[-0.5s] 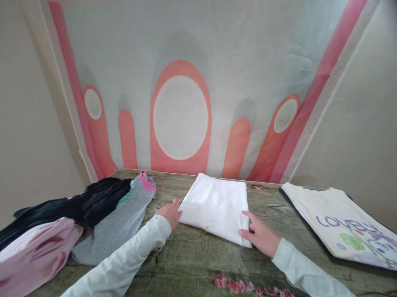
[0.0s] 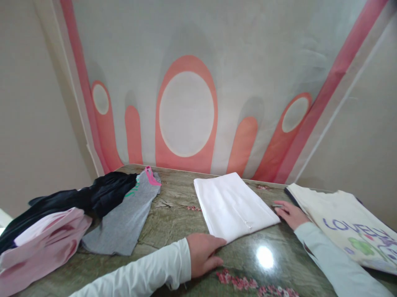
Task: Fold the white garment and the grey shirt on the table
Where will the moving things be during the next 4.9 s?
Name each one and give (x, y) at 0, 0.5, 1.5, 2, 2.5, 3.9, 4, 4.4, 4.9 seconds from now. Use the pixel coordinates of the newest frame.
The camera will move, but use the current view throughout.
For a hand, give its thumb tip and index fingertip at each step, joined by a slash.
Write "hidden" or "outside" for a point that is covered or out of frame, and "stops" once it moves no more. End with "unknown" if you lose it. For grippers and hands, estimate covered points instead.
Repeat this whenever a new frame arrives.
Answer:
folded white buttoned garment: (231, 205) (231, 205) (232, 205) (231, 205) (232, 202) (228, 201) (227, 202) (226, 201) (225, 198)
left hand: (222, 264)/(227, 245) (196, 192)/(203, 188) (203, 199)/(203, 188) (210, 210)/(214, 199) (223, 224)/(229, 211) (232, 239)/(243, 226) (241, 262)/(253, 241) (244, 268)/(251, 244) (261, 241)/(256, 216)
right hand: (277, 209)/(274, 203) (223, 239)/(216, 229) (215, 252)/(210, 241) (216, 259)/(209, 232) (240, 224)/(229, 212) (256, 209)/(249, 205) (259, 204)/(252, 199) (254, 209)/(249, 200) (272, 204)/(266, 194)

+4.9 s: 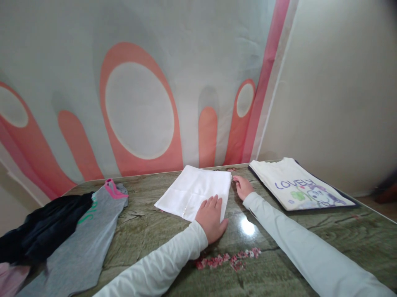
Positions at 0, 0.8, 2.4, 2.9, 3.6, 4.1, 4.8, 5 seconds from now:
right hand: (239, 184)/(233, 177) (239, 180)/(233, 170) (233, 176)/(233, 171) (234, 176)/(232, 173) (226, 181)/(229, 175) (228, 180)/(229, 175) (228, 172)/(232, 173) (227, 174)/(232, 172)

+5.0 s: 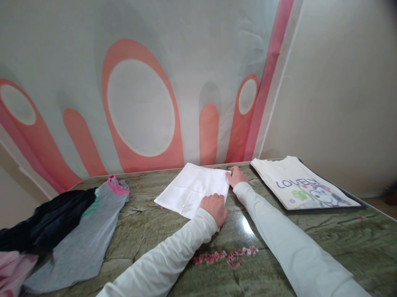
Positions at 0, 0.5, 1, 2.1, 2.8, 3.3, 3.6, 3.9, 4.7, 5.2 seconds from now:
folded white buttoned garment: (196, 191) (196, 191) (197, 191) (200, 196) (205, 208) (206, 210) (203, 204) (204, 177) (201, 223) (203, 233)
left hand: (226, 207)/(222, 204) (223, 241)/(222, 216) (211, 247)/(210, 218) (179, 212)/(177, 198) (180, 180)/(175, 177) unknown
right hand: (227, 172)/(232, 170) (227, 173)/(230, 170) (211, 205)/(206, 191) (220, 177)/(225, 167) (221, 177)/(223, 170) (221, 179)/(221, 173) (220, 176)/(221, 174) (226, 155)/(229, 150) (220, 278)/(209, 275) (231, 197)/(228, 193)

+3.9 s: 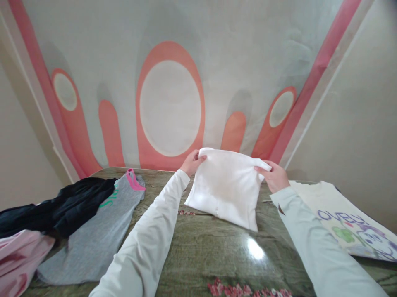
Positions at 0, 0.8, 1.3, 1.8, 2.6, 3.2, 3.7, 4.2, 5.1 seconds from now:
folded white buttoned garment: (226, 186) (226, 242) (225, 253) (224, 248) (210, 241) (213, 235) (222, 221) (221, 220) (219, 219)
left hand: (208, 156)/(206, 155) (172, 226)/(177, 232) (183, 238)/(192, 234) outside (164, 210)/(174, 207) (192, 238)/(197, 217) (194, 194)/(201, 185) (181, 199)/(180, 197) unknown
right hand: (255, 167)/(258, 162) outside (258, 217)/(253, 211) (252, 221)/(250, 212) (258, 261)/(248, 262) (251, 215)/(249, 209) (264, 228)/(260, 220) (248, 198)/(248, 193) (235, 186)/(237, 180)

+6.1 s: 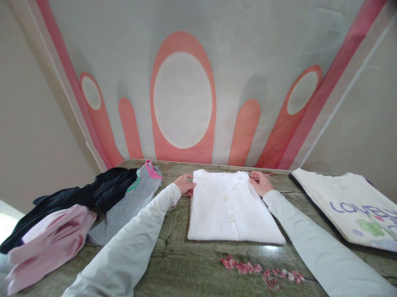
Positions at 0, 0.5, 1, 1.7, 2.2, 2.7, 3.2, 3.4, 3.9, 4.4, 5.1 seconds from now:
folded white buttoned garment: (229, 205) (227, 205) (226, 206) (228, 206) (227, 204) (226, 202) (223, 200) (223, 200) (224, 201) (225, 202) (220, 202)
left hand: (198, 185)/(195, 178) (196, 201)/(193, 187) (195, 196)/(191, 187) (200, 213)/(204, 200) (214, 247)/(216, 215) (219, 247)/(229, 227) (226, 258)/(232, 228) (226, 257)/(232, 229) (236, 263)/(244, 236) (212, 227)/(215, 208) (186, 211)/(185, 199)
right hand: (250, 180)/(251, 173) (262, 195)/(262, 188) (260, 200)/(261, 192) (264, 207)/(261, 198) (258, 232)/(249, 211) (249, 253)/(242, 219) (247, 259)/(239, 222) (250, 251)/(241, 219) (260, 221)/(250, 204) (269, 215)/(261, 212) (253, 240)/(245, 216)

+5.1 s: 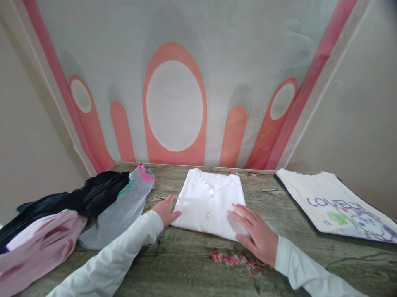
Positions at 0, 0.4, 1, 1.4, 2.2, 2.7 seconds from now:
folded white buttoned garment: (210, 202) (213, 205) (222, 225) (220, 225) (215, 224) (218, 219)
left hand: (179, 212)/(177, 201) (182, 227)/(185, 207) (196, 243)/(198, 239) (178, 199)/(176, 190) (189, 197)/(190, 194) (196, 194)/(196, 191)
right hand: (239, 235)/(232, 213) (245, 241)/(234, 221) (257, 222)/(250, 216) (253, 215)/(250, 201) (245, 201)/(246, 207) (247, 202)/(247, 203)

